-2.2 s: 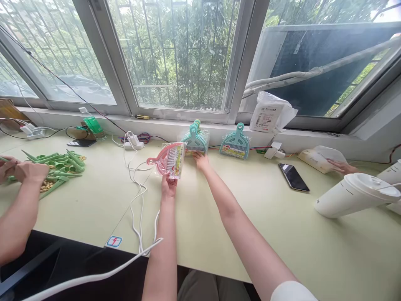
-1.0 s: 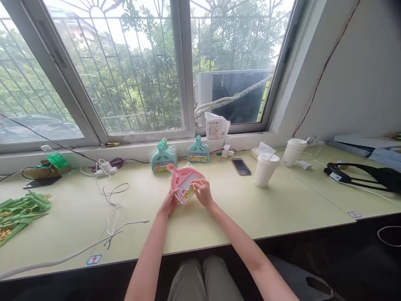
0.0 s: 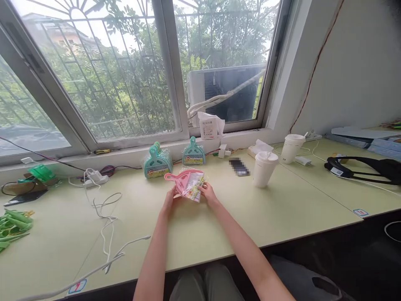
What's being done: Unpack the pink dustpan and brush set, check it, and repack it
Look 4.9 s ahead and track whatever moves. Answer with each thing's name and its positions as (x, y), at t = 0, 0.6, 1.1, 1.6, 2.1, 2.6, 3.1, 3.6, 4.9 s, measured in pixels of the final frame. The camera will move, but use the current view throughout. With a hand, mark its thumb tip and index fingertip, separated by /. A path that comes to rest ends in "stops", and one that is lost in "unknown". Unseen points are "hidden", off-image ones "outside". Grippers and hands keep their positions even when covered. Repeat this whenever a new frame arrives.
pink dustpan: (187, 181) (189, 185) (188, 183) (192, 192) (200, 197) (197, 198) (175, 198) (190, 205) (190, 205)
pink brush with white bristles: (189, 183) (192, 185) (190, 184) (192, 196) (196, 201) (192, 202) (213, 189) (219, 197) (220, 197)
clear plastic bag: (187, 185) (160, 182) (147, 193) stops
colorful label card: (196, 188) (199, 187) (198, 188) (243, 187) stops
left hand: (177, 185)/(182, 186) (150, 195)/(155, 190) (180, 183)/(181, 181) (182, 185)/(187, 184) (190, 187)/(195, 186) (188, 191)/(190, 187) (166, 191)/(166, 184) (171, 196)/(171, 196) (168, 203)/(171, 199)
right hand: (197, 186)/(200, 184) (200, 186)/(202, 182) (199, 184)/(200, 184) (214, 177)/(208, 184) (199, 185)/(198, 190) (190, 190)/(194, 191) (206, 179)/(208, 179) (216, 185)/(222, 185) (219, 189)/(222, 186)

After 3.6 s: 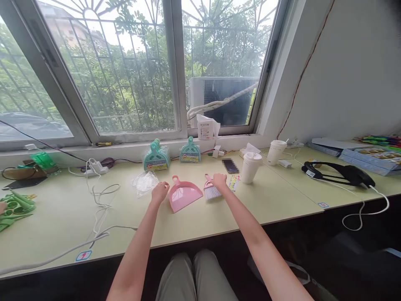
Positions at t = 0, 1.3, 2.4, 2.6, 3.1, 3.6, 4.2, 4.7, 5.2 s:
pink dustpan: (184, 194) (184, 194) (192, 196) (191, 199) (191, 197) (191, 196) (178, 193) (175, 188) (175, 188)
pink brush with white bristles: (211, 190) (211, 190) (191, 200) (191, 198) (191, 197) (191, 196) (178, 196) (176, 190) (176, 190)
colorful label card: (234, 181) (234, 181) (234, 181) (234, 181) (234, 181) (234, 181) (234, 181) (208, 189) (202, 196)
left hand: (169, 186)/(169, 186) (165, 191)/(168, 188) (184, 201)/(181, 207) (175, 198)/(179, 192) (174, 199)/(181, 197) (175, 200)/(182, 196) (174, 192)/(174, 185) (172, 190)/(170, 185) (171, 190)/(170, 184)
right hand: (208, 178)/(214, 179) (211, 182)/(214, 181) (187, 190)/(186, 184) (185, 193)/(183, 188) (186, 193)/(183, 192) (185, 194)/(184, 193) (193, 181)/(192, 178) (216, 191)/(207, 190) (205, 191)/(199, 187)

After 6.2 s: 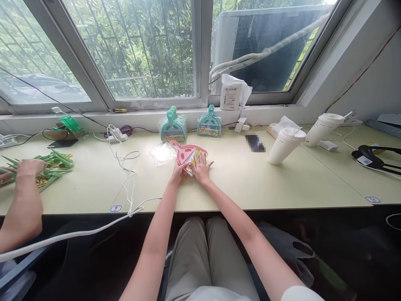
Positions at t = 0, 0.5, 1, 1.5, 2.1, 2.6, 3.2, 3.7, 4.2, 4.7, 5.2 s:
pink dustpan: (189, 156) (189, 157) (192, 156) (197, 153) (196, 160) (193, 160) (196, 157) (193, 154) (194, 153) (197, 148) (200, 147)
pink brush with white bristles: (187, 157) (189, 158) (191, 156) (197, 153) (196, 160) (192, 160) (195, 157) (193, 154) (194, 153) (197, 149) (199, 147)
clear plastic bag: (162, 153) (162, 153) (162, 153) (160, 154) (165, 158) (175, 151) (179, 147) (177, 141) (186, 142) (191, 144) (195, 142)
colorful label card: (194, 161) (194, 162) (197, 162) (202, 157) (201, 162) (198, 163) (200, 160) (198, 158) (199, 157) (204, 154) (204, 154)
left hand: (190, 163)/(182, 151) (188, 163)/(182, 153) (186, 159)/(184, 153) (170, 157)/(170, 154) (175, 162)/(178, 157) (177, 158)/(180, 146) (184, 156)/(182, 148) (176, 151)/(175, 145) (185, 156)/(187, 149) (191, 156)/(192, 149) (194, 157)/(191, 149)
right hand: (192, 162)/(195, 154) (201, 157)/(208, 152) (198, 159)/(200, 158) (203, 157)/(204, 155) (202, 161)/(203, 159) (199, 161)/(200, 159) (200, 159)/(202, 158) (200, 157)/(200, 155) (201, 157)/(201, 154) (203, 156)/(204, 154) (205, 155)/(206, 152)

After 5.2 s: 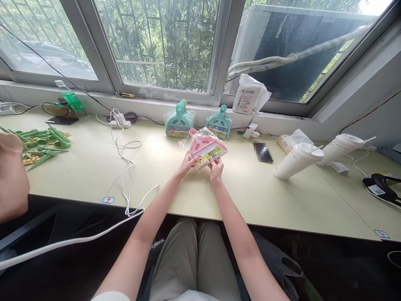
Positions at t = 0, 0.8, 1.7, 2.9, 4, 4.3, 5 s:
clear plastic bag: (202, 142) (208, 142) (208, 145) (209, 149) (209, 150) (209, 150) (206, 153)
left hand: (200, 157)/(196, 149) (201, 160)/(203, 157) (197, 154)/(189, 144) (202, 159)/(203, 153) (203, 159)/(203, 153) (203, 159)/(202, 150) (199, 158)/(198, 149)

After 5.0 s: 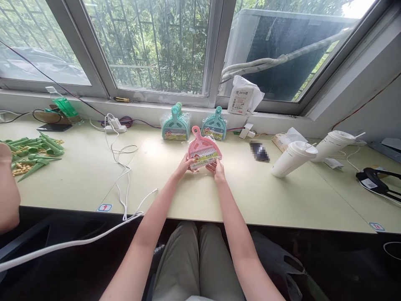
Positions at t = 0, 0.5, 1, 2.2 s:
pink dustpan: (203, 151) (190, 149) (194, 154) (204, 152)
pink brush with white bristles: (202, 151) (189, 148) (194, 153) (204, 152)
clear plastic bag: (203, 155) (190, 154) (193, 157) (203, 155)
colorful label card: (204, 160) (192, 154) (195, 160) (203, 160)
left hand: (196, 160)/(195, 150) (184, 157)/(184, 153) (187, 160)/(187, 160) (190, 154)/(194, 156)

